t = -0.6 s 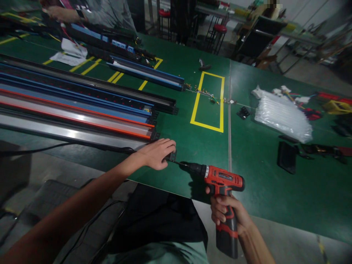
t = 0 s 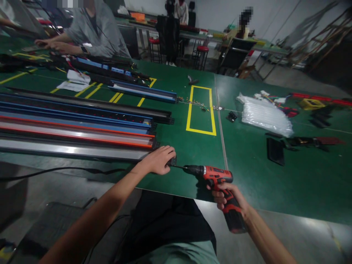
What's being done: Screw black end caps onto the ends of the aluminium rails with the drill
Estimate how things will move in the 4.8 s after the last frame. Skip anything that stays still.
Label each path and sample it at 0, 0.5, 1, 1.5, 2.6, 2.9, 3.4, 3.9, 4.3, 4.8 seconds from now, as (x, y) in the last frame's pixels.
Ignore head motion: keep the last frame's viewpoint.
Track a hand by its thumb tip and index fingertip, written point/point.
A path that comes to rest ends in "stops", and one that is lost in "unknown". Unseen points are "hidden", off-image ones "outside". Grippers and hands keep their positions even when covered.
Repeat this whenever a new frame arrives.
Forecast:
silver and black aluminium rail with end cap: (80, 150) (81, 151) (81, 151) (83, 151) (87, 151) (80, 150) stops
right hand: (218, 187)/(211, 187) (214, 187)/(214, 189) (205, 183)/(214, 188) stops

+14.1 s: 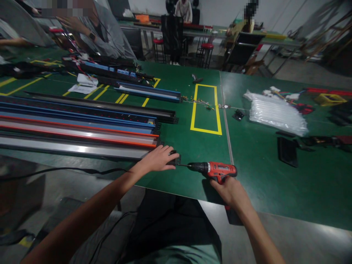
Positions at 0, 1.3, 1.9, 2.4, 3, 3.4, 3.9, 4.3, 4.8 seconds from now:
left hand: (175, 168)/(177, 156) (176, 168)/(178, 156) (175, 163)/(177, 157) stops

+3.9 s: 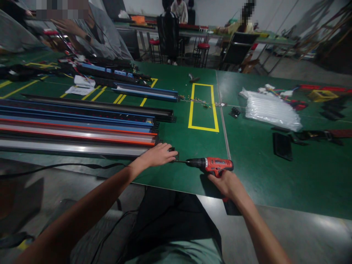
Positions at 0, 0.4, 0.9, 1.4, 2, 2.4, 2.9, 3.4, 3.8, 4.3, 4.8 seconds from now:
silver and black aluminium rail with end cap: (81, 149) (82, 150) (85, 150) stops

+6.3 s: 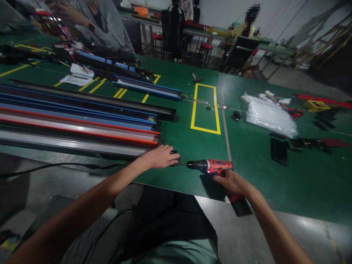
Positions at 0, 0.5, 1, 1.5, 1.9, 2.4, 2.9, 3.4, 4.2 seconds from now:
left hand: (176, 162)/(176, 157) (177, 162)/(177, 157) (176, 162)/(177, 157) (175, 162)/(176, 157) (175, 164)/(177, 157) (170, 168)/(179, 156) (172, 165)/(176, 155) (172, 163)/(176, 154) (172, 162)/(177, 155)

